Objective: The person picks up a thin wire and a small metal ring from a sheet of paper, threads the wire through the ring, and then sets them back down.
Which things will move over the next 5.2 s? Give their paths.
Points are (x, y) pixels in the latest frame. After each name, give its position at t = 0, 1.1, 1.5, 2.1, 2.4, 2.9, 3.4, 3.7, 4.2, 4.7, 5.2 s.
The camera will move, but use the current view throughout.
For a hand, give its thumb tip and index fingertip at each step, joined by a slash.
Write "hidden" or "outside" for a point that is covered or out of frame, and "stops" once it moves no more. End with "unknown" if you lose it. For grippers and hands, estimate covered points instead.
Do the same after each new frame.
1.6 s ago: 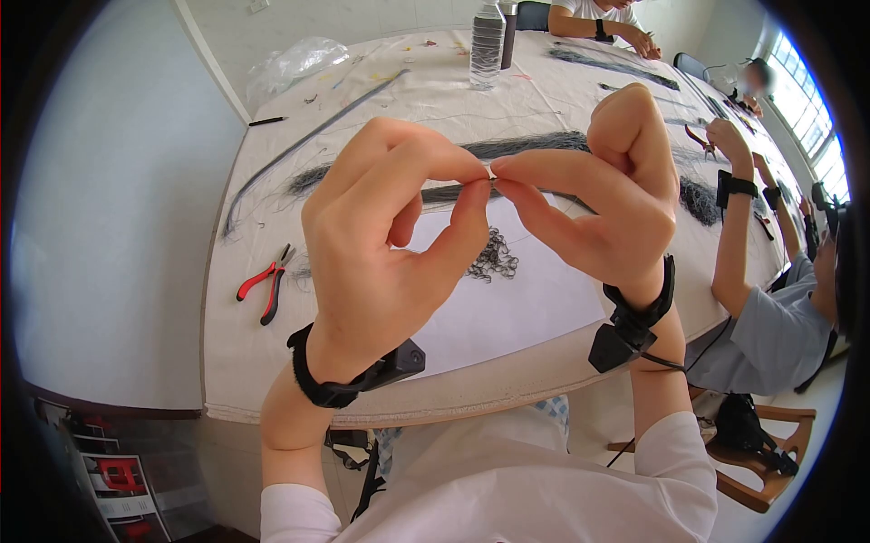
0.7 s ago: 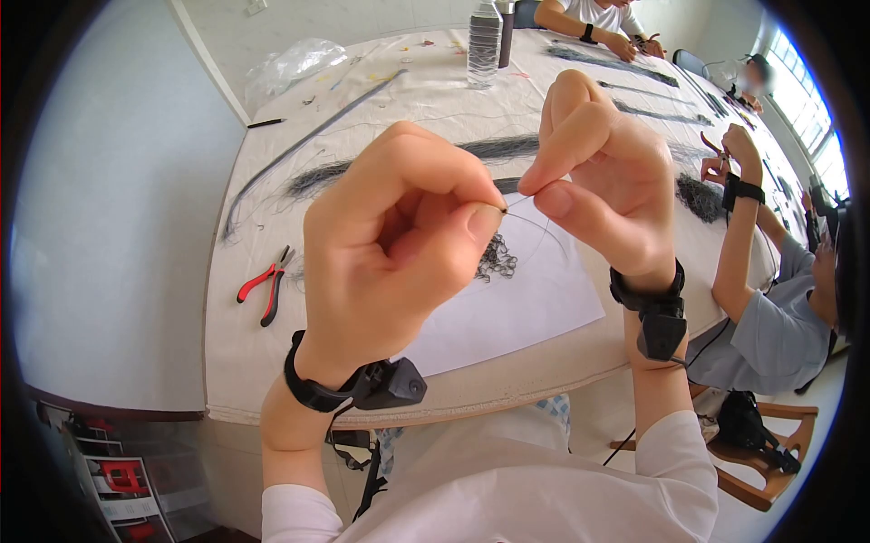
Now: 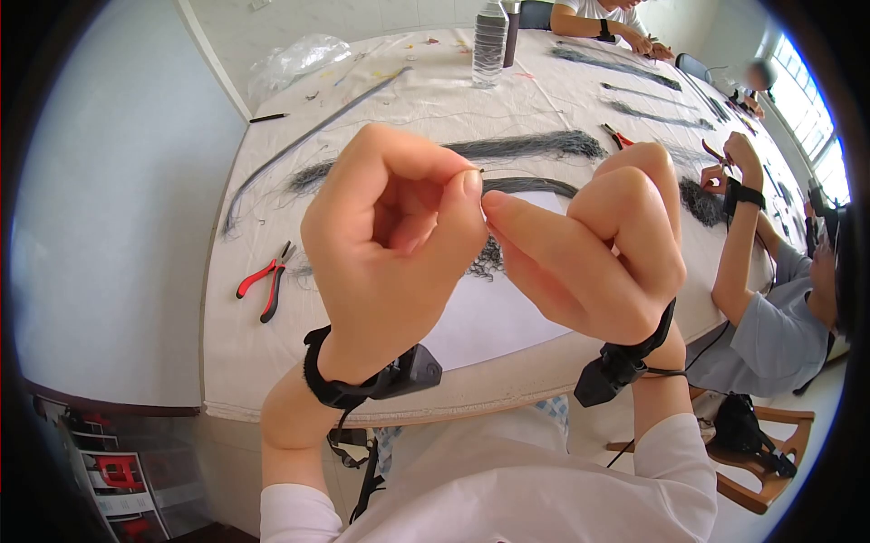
small dark metal hook: (480, 171) (496, 181) (491, 179) (500, 182) (514, 194) (533, 211) (535, 210) (532, 212) (510, 196) (506, 193) (526, 207)
thin gray wire strand: (483, 190) (530, 202) (541, 197) (527, 190) (537, 199) (550, 213) (558, 238) (560, 218) (524, 209) (529, 194) (548, 257)
left hand: (466, 181)/(454, 182) (465, 185)/(468, 188) (462, 181)/(463, 184) (469, 182)/(480, 183) (480, 197)/(492, 191) (486, 204)/(514, 201) (492, 206)/(510, 207) (494, 209)/(510, 208) (475, 194)/(488, 199) (471, 194)/(483, 199) (475, 207)/(503, 206)
right hand: (529, 220)/(506, 212) (525, 219)/(516, 215) (514, 252)/(493, 225) (567, 291)/(515, 222) (576, 279)/(530, 197) (540, 187)/(543, 153) (529, 191)/(521, 172) (535, 175)/(532, 151) (567, 231)/(558, 194) (548, 259)/(531, 219) (569, 262)/(554, 209)

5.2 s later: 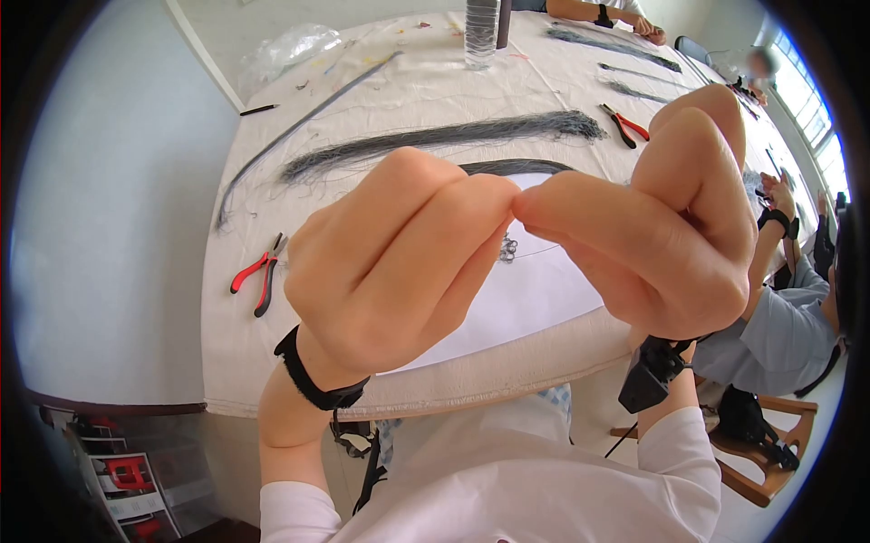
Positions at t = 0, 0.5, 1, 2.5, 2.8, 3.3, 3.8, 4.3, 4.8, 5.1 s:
small dark metal hook: (515, 194) (535, 207) (525, 201) (500, 190) (517, 203) (524, 215) (519, 210) (513, 209) stops
thin gray wire strand: (541, 250) (554, 209) hidden (525, 205) (545, 207) (547, 214) (549, 220) (518, 214) (479, 271) (486, 264)
left hand: (458, 195)/(487, 193) (476, 202)/(510, 201) (490, 191)/(493, 196) (453, 186)/(466, 177) (470, 198)/(492, 188) (488, 210)/(489, 207) (473, 205)/(494, 197) (489, 228)/(494, 225) (465, 194)/(466, 189) (459, 224)/(479, 220)
right hand: (566, 254)/(546, 196) (541, 194)/(546, 144) (524, 193)/(516, 171) (509, 222)/(512, 230) (543, 233)/(549, 228) (519, 199)/(524, 175) (551, 254)/(548, 237) (536, 196)/(542, 187) (536, 254)/(533, 243) (579, 205)/(584, 200)

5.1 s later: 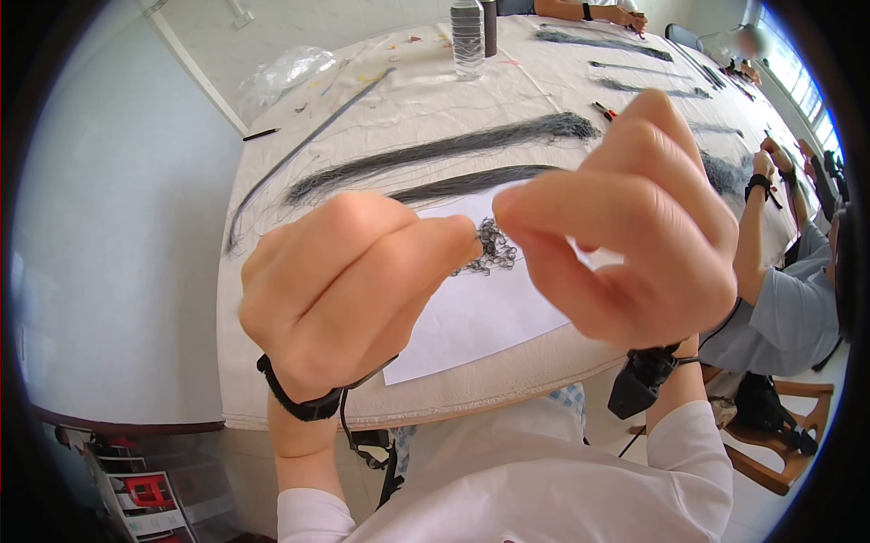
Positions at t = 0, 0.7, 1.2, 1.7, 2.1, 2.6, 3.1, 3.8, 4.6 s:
small dark metal hook: (470, 220) (476, 227) (470, 224) (486, 230) (458, 221) (444, 212) (463, 215) (441, 173) (475, 207)
thin gray wire strand: (453, 269) (467, 252) (477, 239) (472, 213) (467, 211) (462, 209) (457, 207) (467, 177) (493, 210)
left hand: (433, 235)/(442, 230) (446, 222)/(431, 219) (429, 218)/(430, 214) (449, 229)/(445, 223) (428, 215)/(415, 215) (410, 206)/(405, 206) (424, 212)/(424, 212) (405, 173)/(400, 177) (426, 210)/(444, 207)
right hand: (542, 207)/(529, 203) (501, 241)/(487, 237) (539, 248)/(508, 214) (493, 187)/(483, 179) (475, 226)/(472, 225) (511, 225)/(479, 213) (490, 188)/(476, 170) (463, 201)/(453, 203) (500, 164)/(504, 146)

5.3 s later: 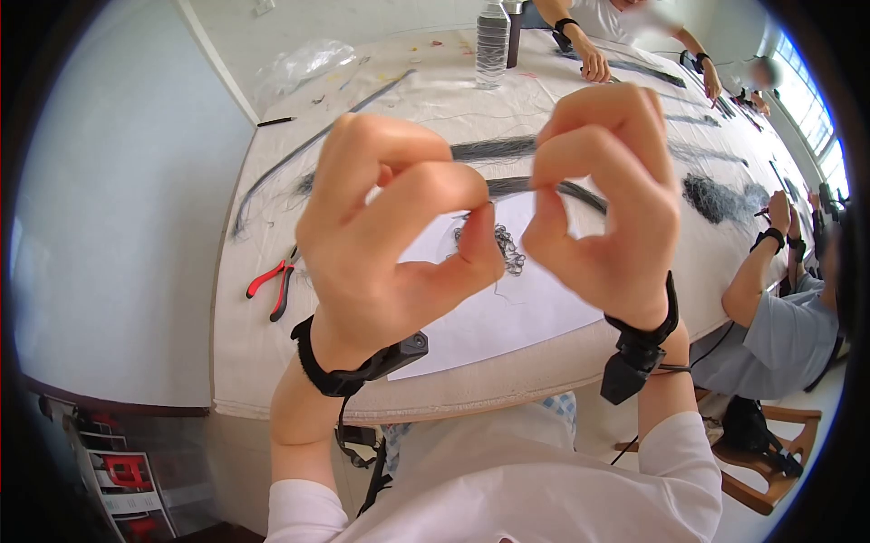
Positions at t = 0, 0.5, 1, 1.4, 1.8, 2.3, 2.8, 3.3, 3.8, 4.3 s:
small dark metal hook: (491, 200) (444, 192) (465, 185) (495, 191) (500, 194) (521, 209) (527, 217) (517, 214) (513, 223) (510, 230)
thin gray wire strand: (511, 198) (523, 164) (477, 194) (512, 223) (511, 260) (548, 247) (558, 253) (581, 200) (573, 288) (545, 215)
left hand: (454, 207)/(466, 200) (401, 210)/(406, 191) (426, 198)/(434, 187) (451, 198)/(463, 186) (456, 199)/(465, 189) (484, 211)/(483, 202) (485, 218)/(482, 208) (471, 206)/(468, 201) (494, 229)/(471, 248) (469, 240)/(477, 242)
right hand: (562, 192)/(560, 177) (715, 98)/(718, 99) (671, 86)/(664, 50) (529, 194)/(527, 188) (540, 206)/(533, 191) (585, 172)/(584, 161) (607, 158)/(603, 148) (686, 167)/(658, 184) (638, 128)/(624, 159) (695, 237)/(657, 237)

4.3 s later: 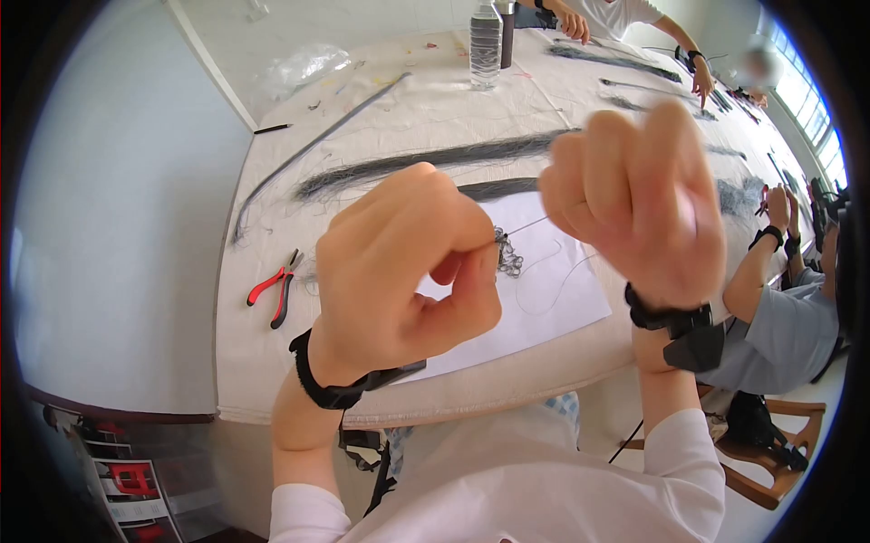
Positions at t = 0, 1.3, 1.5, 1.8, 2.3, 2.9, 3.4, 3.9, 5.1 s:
thin gray wire strand: (533, 223) (542, 115) (498, 129) (475, 137) hidden hidden hidden hidden hidden
thin gray wire strand: hidden hidden hidden hidden hidden hidden hidden (455, 167) (473, 206)
left hand: (460, 248)/(466, 251) (474, 174)/(503, 202) (383, 141)/(406, 154) (320, 162)/(341, 157) (318, 160)/(332, 157) (428, 215)/(424, 214) (429, 207)/(427, 205) (427, 155)/(430, 183) (426, 196)/(427, 216)
right hand: (686, 243)/(649, 241) (574, 90)/(573, 87) (600, 108)/(602, 106) (597, 129)/(599, 127) (565, 131)/(560, 127) (496, 197)/(493, 194) (469, 202)/(466, 198) (483, 154)/(475, 149) (519, 205)/(520, 203)

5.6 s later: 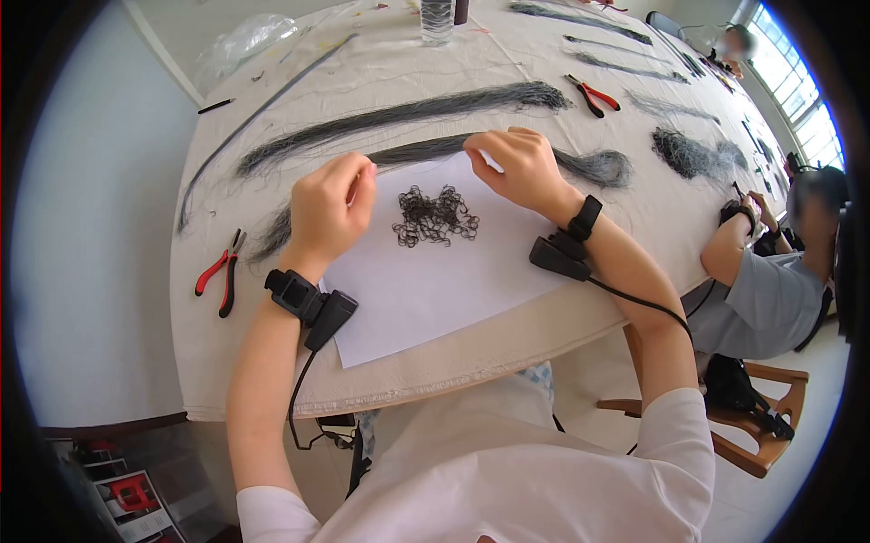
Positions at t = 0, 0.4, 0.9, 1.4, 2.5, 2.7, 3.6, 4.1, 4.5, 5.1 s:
thin gray wire strand: (419, 162) (405, 144) (380, 160) (394, 150) (426, 171) (425, 171) (371, 115) (376, 59) (350, 69) (388, 70)
small dark metal hook: hidden hidden hidden hidden (403, 222) (402, 224) (368, 98) (360, 93) (353, 89) (343, 82)
left hand: (369, 164)/(365, 178) (318, 145)/(338, 165) (268, 161)/(279, 182) (259, 166)/(260, 175) (386, 227)/(391, 222) (388, 228)/(390, 223) (342, 93)/(351, 106) (288, 77)/(294, 95) (283, 77)/(299, 89) (324, 88)/(322, 101)
right hand: (476, 159)/(473, 154) (480, 141)/(480, 136) (494, 155)/(490, 151) (526, 133)/(522, 130) (498, 163)/(498, 159) (497, 164)/(497, 160) (398, 122)/(393, 111) (467, 45)/(455, 41) (431, 90)/(413, 113) (460, 94)/(464, 93)

